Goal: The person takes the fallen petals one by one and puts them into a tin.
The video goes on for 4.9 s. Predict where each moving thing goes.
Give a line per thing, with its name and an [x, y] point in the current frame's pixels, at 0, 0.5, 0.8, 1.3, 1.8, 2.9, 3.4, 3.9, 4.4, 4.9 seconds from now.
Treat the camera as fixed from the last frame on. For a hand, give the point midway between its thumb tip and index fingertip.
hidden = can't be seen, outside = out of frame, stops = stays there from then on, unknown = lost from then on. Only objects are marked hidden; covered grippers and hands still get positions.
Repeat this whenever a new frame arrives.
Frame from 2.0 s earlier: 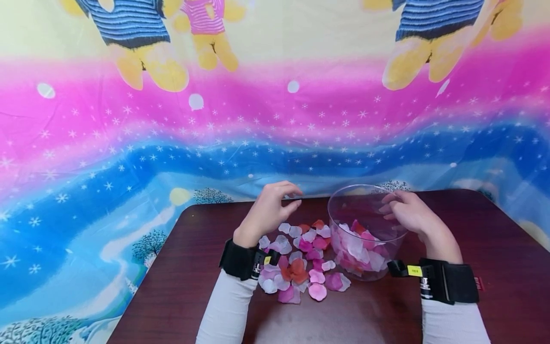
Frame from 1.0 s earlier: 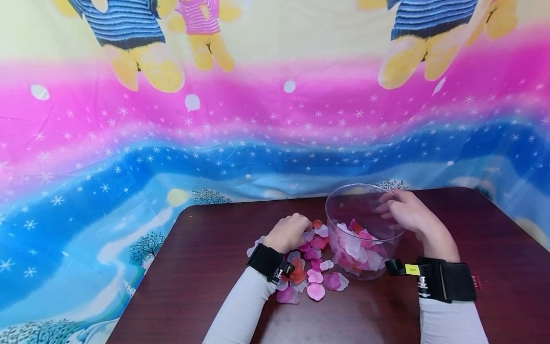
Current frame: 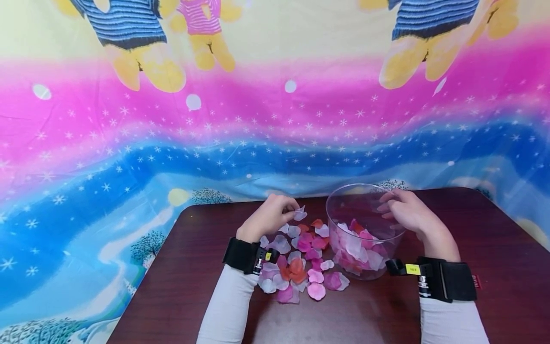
pale lavender petal: [300, 214] [310, 201] [335, 204] [344, 213] hidden hidden hidden hidden hidden hidden
magenta petal: [305, 242] [305, 242] [305, 242] [305, 242] [305, 242] [305, 242] [305, 240] [305, 238] [303, 227] [313, 199]
left hand: [300, 214] [308, 203] [331, 206] [340, 216] [330, 208] [308, 247] [305, 243] [305, 240] [303, 225] [314, 205]

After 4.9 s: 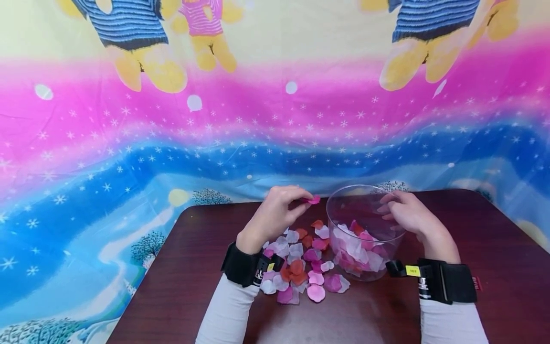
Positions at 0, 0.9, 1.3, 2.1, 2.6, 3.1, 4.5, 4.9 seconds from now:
magenta petal: [314, 200] [351, 223] hidden hidden hidden hidden hidden hidden
mauve pink petal: [321, 244] [321, 244] [321, 244] [321, 244] [321, 244] [321, 244] [304, 224] [323, 199]
left hand: [315, 206] [353, 221] [333, 208] [309, 205] [319, 222] [326, 232] [307, 227] [326, 202]

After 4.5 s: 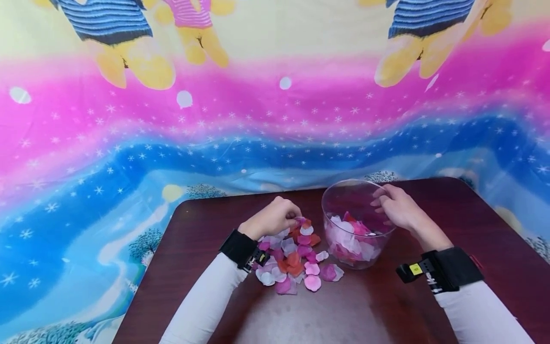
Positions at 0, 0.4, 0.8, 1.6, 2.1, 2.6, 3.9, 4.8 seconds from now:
mauve pink petal: [300, 220] [320, 197] [348, 197] hidden hidden hidden hidden hidden
white petal: [307, 230] [307, 230] [307, 230] [307, 230] [307, 230] [313, 231] [303, 209] [347, 201]
left hand: [303, 223] [322, 200] [348, 201] [313, 202] [305, 224] [312, 233] [304, 211] [348, 205]

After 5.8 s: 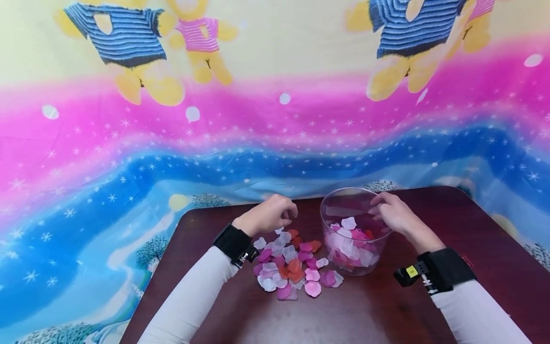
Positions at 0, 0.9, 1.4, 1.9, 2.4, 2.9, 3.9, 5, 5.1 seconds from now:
magenta and red petal bunch: [310, 247] [310, 247] [312, 246] [311, 245] [304, 241] [305, 218] [348, 206] hidden hidden
left hand: [295, 220] [307, 248] [307, 254] [307, 250] [300, 242] [299, 219] [340, 207] [306, 214] [303, 220]

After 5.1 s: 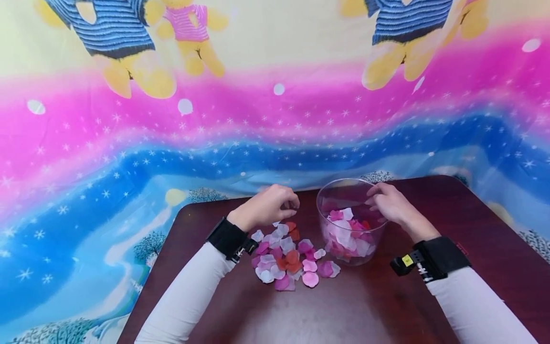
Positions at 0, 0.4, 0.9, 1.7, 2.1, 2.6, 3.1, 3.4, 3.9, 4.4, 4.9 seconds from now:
pink and white petal bunch: [328, 269] [328, 269] [328, 269] [332, 270] [324, 252] [334, 213] [344, 204] [344, 214] hidden hidden hidden
left hand: [299, 213] [313, 249] [330, 276] [338, 277] [326, 256] [336, 218] [344, 206] [340, 200] [318, 203] [311, 245] [314, 275]

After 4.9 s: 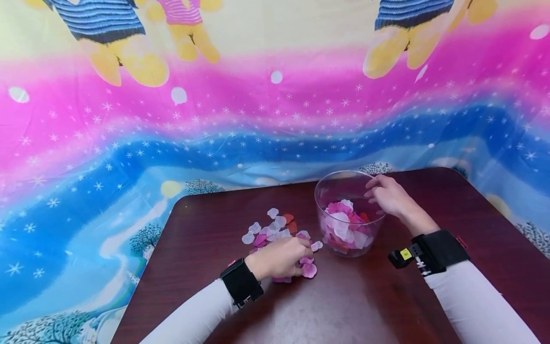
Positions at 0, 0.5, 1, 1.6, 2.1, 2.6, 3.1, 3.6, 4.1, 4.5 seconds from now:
light pink petal bunch: [308, 268] [310, 264] [309, 261] [299, 234] [308, 189] [342, 186] [342, 189] [338, 192] [334, 209] [334, 209]
left hand: [311, 269] [313, 269] [314, 266] [304, 240] [312, 195] [345, 190] [346, 190] [343, 186] [328, 188] [298, 201]

